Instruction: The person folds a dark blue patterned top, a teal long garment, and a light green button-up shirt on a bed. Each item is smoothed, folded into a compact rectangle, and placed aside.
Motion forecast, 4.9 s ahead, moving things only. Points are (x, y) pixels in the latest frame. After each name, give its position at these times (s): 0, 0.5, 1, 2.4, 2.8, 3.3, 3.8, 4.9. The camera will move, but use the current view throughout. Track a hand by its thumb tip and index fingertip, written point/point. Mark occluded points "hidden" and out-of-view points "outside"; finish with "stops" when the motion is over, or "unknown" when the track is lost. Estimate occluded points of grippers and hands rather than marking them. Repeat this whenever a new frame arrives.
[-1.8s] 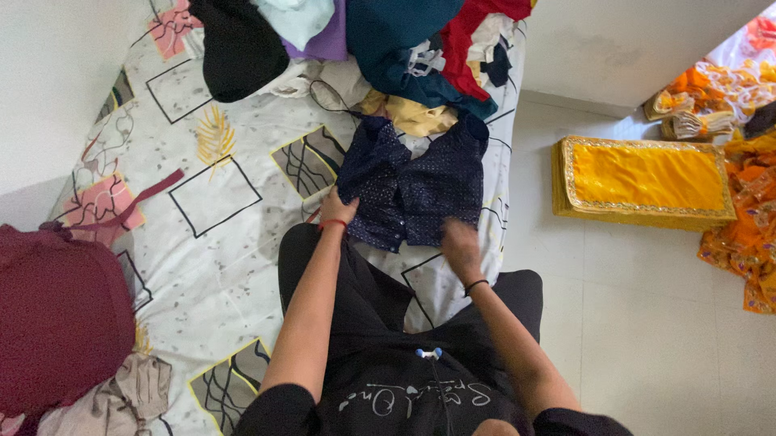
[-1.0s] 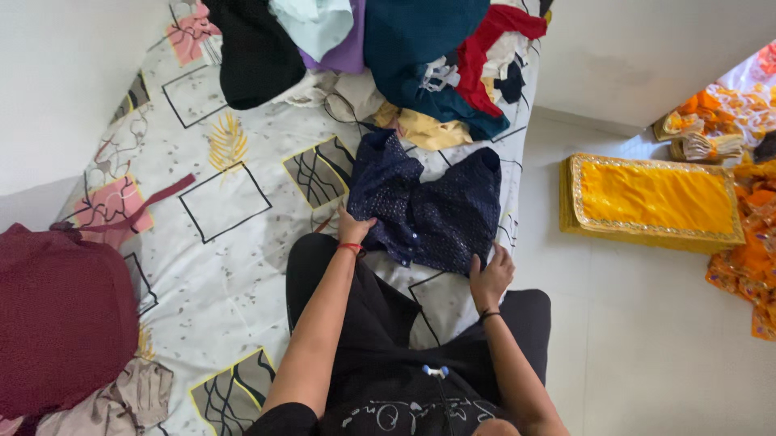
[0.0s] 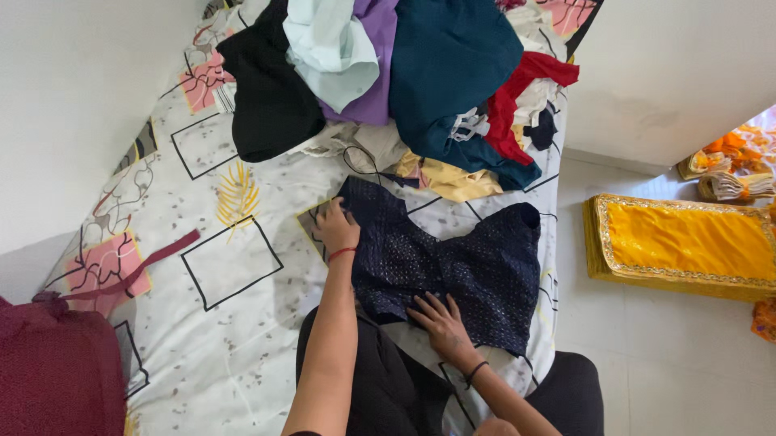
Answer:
left hand: (351, 211)/(342, 198) (361, 205)/(347, 199) (347, 209)/(339, 208) (468, 207)/(461, 221) (484, 222)/(489, 228) (482, 226)/(472, 192) (477, 214)/(467, 192) (473, 221)/(477, 205)
right hand: (432, 326)/(410, 309) (420, 212)/(417, 195) (412, 191)/(405, 186) (516, 236)/(521, 246) (530, 234)/(525, 227) (540, 229)/(542, 229) (521, 237)/(528, 227) (518, 221)/(526, 205)

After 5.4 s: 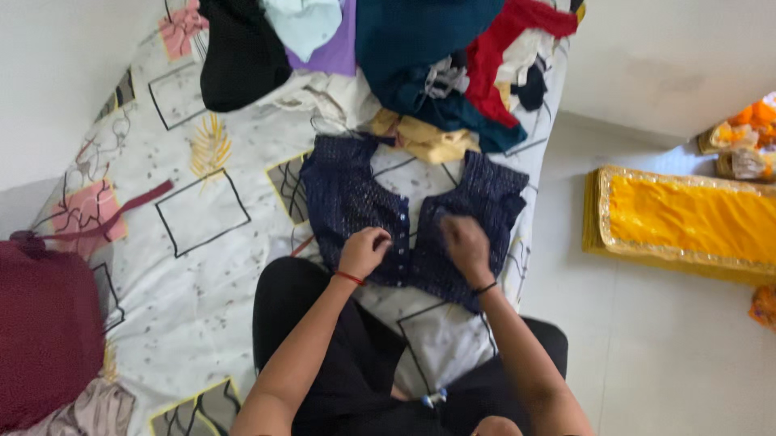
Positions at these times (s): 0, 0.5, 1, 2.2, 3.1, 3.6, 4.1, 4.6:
dark blue patterned top: (412, 224) (407, 221) (406, 219) (403, 218) (368, 202) (358, 197) (359, 195) (461, 199)
left hand: (390, 244)/(387, 239) (387, 271)/(388, 261) (381, 270)/(389, 263) (466, 286)/(466, 266) (341, 258)/(329, 215) (348, 255)/(324, 209) (365, 245)/(329, 189) (394, 193)/(399, 174)
right hand: (442, 225)/(445, 220) (416, 279)/(418, 272) (404, 274)/(404, 266) (486, 205)/(484, 202) (325, 179)/(329, 160) (358, 265)/(361, 241) (410, 245)/(393, 222) (544, 186)/(536, 151)

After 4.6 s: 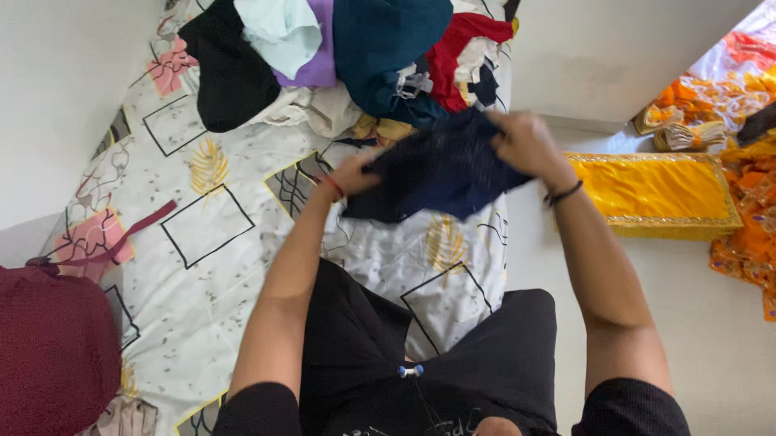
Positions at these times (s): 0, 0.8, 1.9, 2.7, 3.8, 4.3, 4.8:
dark blue patterned top: (436, 170) (427, 232) (431, 238) (426, 234) (430, 235) (452, 229) (448, 234)
left hand: (381, 180)/(383, 163) (388, 269)/(400, 258) (295, 175)/(298, 170) (383, 173)/(388, 151) (371, 239)/(347, 230) (447, 215)/(439, 202) (428, 236)/(422, 236)
right hand: (497, 140)/(486, 114) (502, 235)/(482, 238) (368, 275)/(366, 256) (401, 247)/(407, 230) (372, 270)/(399, 226) (446, 254)/(437, 244) (461, 282)/(465, 277)

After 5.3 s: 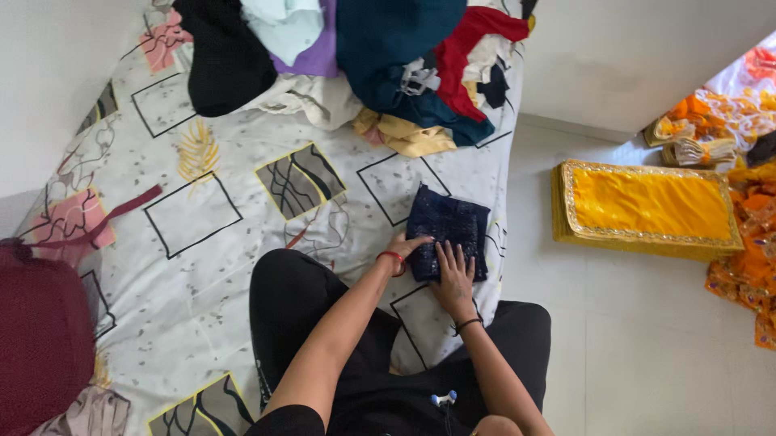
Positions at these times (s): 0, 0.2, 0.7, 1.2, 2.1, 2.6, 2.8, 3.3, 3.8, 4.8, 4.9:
dark blue patterned top: (447, 233) (436, 227) (218, 218) (179, 233) stops
teal long-sleeved garment: (394, 48) (394, 48) (394, 48) (396, 28) (605, 217) (437, 244) (443, 248) (469, 265) (505, 305) (445, 245) (443, 246)
left hand: (428, 239)/(425, 232) (416, 235)/(408, 212) (190, 234)/(181, 218) (171, 241)/(127, 224) (384, 198)/(376, 181) (383, 205)/(372, 195) (411, 224)/(389, 197) (438, 240)/(419, 217) (507, 251)/(509, 231) (386, 210)/(379, 209) (406, 221)/(395, 211)
right hand: (429, 283)/(439, 242) (408, 268)/(424, 233) (379, 178)/(387, 161) (436, 66)/(435, 68) (569, 201)/(554, 196) (439, 312)/(432, 306) (453, 280)/(451, 276) (450, 281)/(455, 258) (448, 347)/(443, 312) (481, 245)/(488, 230) (453, 229)/(470, 215)

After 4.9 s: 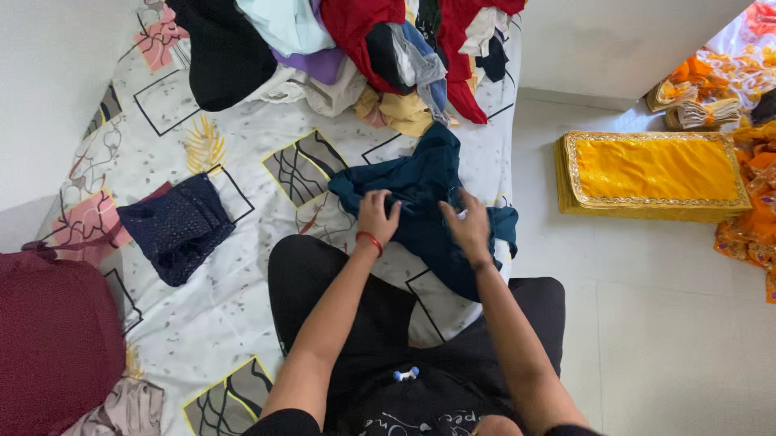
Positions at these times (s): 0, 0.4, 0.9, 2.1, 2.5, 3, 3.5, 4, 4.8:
teal long-sleeved garment: (427, 216) (429, 212) (440, 209) (438, 211) (440, 215) (448, 236) (441, 228) (718, 154) (460, 212)
left hand: (397, 201)/(387, 192) (424, 215)/(425, 205) (439, 205)/(439, 197) (421, 218)/(423, 214) (400, 248)/(401, 245) (439, 212)/(422, 190) (438, 220)/(439, 206) (601, 47)/(628, 25) (400, 218)/(413, 215)
right hand: (445, 207)/(461, 192) (434, 193)/(438, 183) (461, 195)/(464, 185) (450, 229)/(441, 216) (458, 216)/(452, 202) (436, 260)/(437, 254) (508, 244)/(509, 244) outside (491, 273)/(477, 258)

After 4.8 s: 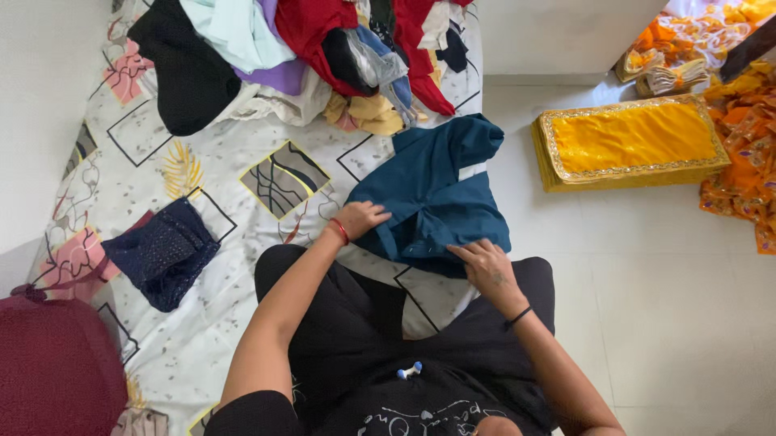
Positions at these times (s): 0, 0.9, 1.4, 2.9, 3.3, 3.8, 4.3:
teal long-sleeved garment: (430, 203) (443, 200) (446, 181) (458, 189) (453, 188) (464, 193) (526, 193)
left hand: (376, 217)/(389, 213) (430, 181)/(429, 183) (390, 134)/(393, 132) (413, 188)/(416, 174) (413, 192)/(418, 180) (444, 193)/(433, 169) (499, 191)/(493, 164)
right hand: (465, 258)/(449, 245) (439, 215)/(452, 185) (453, 253)/(459, 238) (429, 206)/(426, 188) (430, 197)/(424, 171) (465, 198)/(447, 164) (535, 167)/(560, 147)

